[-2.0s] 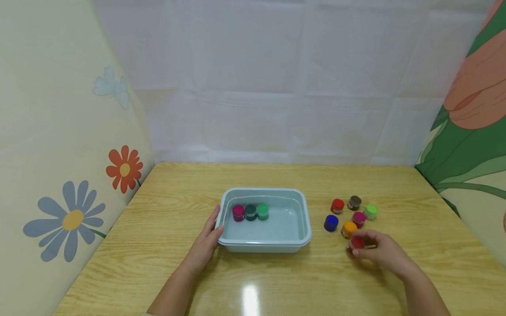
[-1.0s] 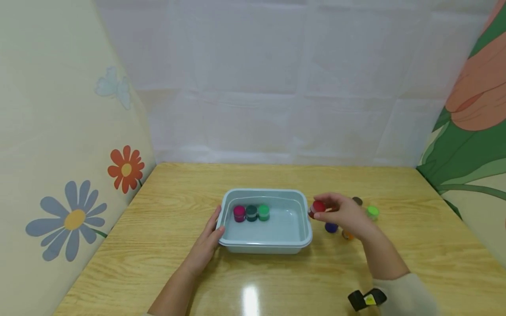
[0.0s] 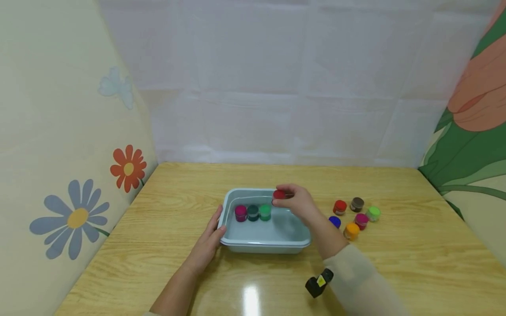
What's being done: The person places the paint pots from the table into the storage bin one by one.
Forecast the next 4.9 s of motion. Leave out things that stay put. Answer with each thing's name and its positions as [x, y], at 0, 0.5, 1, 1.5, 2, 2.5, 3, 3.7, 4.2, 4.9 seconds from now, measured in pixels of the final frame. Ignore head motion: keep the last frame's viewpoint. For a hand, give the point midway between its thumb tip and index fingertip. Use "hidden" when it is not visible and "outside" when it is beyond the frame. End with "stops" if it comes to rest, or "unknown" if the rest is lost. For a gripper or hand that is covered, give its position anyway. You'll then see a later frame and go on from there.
dark red paint pot: [279, 197] [277, 202] [277, 206] [276, 210] stops
right hand: [259, 193] [256, 200] [257, 206] [257, 210] [257, 207] [260, 195] [276, 185] [321, 179] [346, 187] [355, 202]

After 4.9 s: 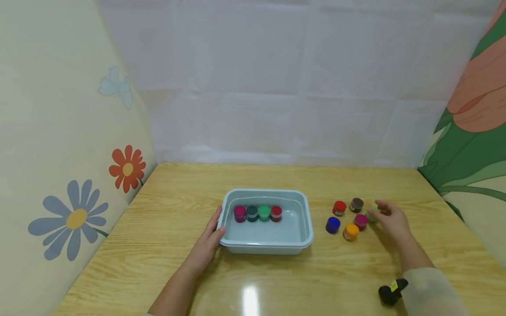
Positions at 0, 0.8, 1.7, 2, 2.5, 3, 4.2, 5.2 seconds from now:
lime green paint pot: [372, 216] [373, 214] [363, 195] [345, 192] [311, 192] [279, 200] [244, 220] [239, 224]
right hand: [355, 203] [353, 208] [341, 188] [324, 186] [290, 188] [260, 196] [224, 219] [221, 223]

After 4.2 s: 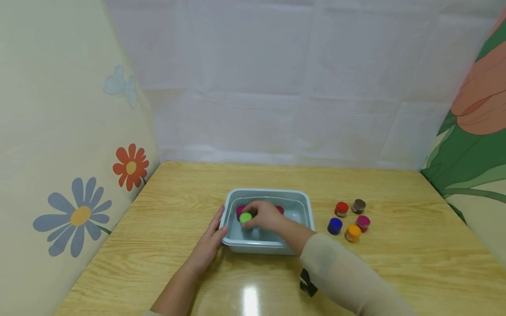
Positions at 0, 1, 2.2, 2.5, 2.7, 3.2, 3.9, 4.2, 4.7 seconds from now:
right hand: [226, 218] [223, 222] [250, 204] [265, 200] [275, 197] [304, 198] [336, 206] [343, 210] [343, 214]

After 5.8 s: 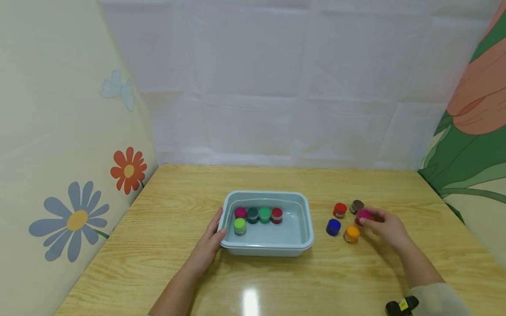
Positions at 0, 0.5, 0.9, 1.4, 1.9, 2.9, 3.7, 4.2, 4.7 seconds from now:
magenta paint pot: [363, 217] [359, 209] [342, 204] [318, 201] [290, 205] [255, 216] [252, 223] stops
right hand: [343, 212] [337, 203] [322, 199] [299, 197] [272, 202] [238, 215] [234, 223] stops

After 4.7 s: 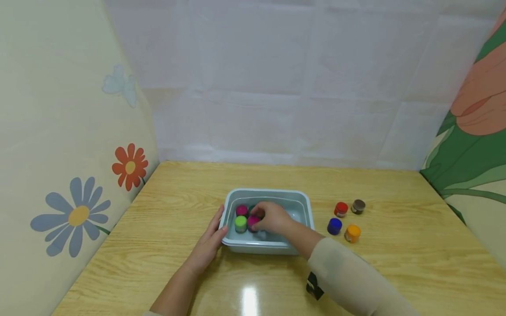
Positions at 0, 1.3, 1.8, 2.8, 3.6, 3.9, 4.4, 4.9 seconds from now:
orange paint pot: [352, 233] [352, 233] [352, 233] [352, 233] [353, 232] [354, 230] [352, 217] [337, 207]
right hand: [236, 220] [278, 204] [306, 204] [331, 223] [332, 228] [332, 226] [331, 214] [316, 203]

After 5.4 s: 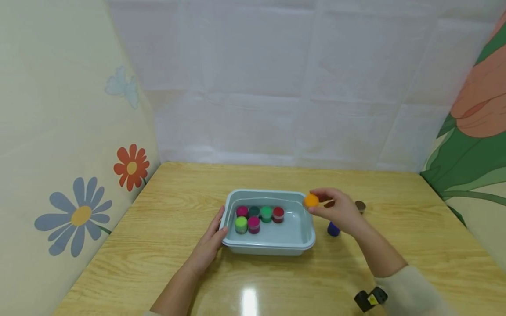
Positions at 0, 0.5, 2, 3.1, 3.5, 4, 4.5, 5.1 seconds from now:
orange paint pot: [311, 203] [285, 206] [265, 223] stops
right hand: [292, 200] [266, 204] [247, 221] [249, 218] [257, 208] [280, 200] [301, 205] [316, 217]

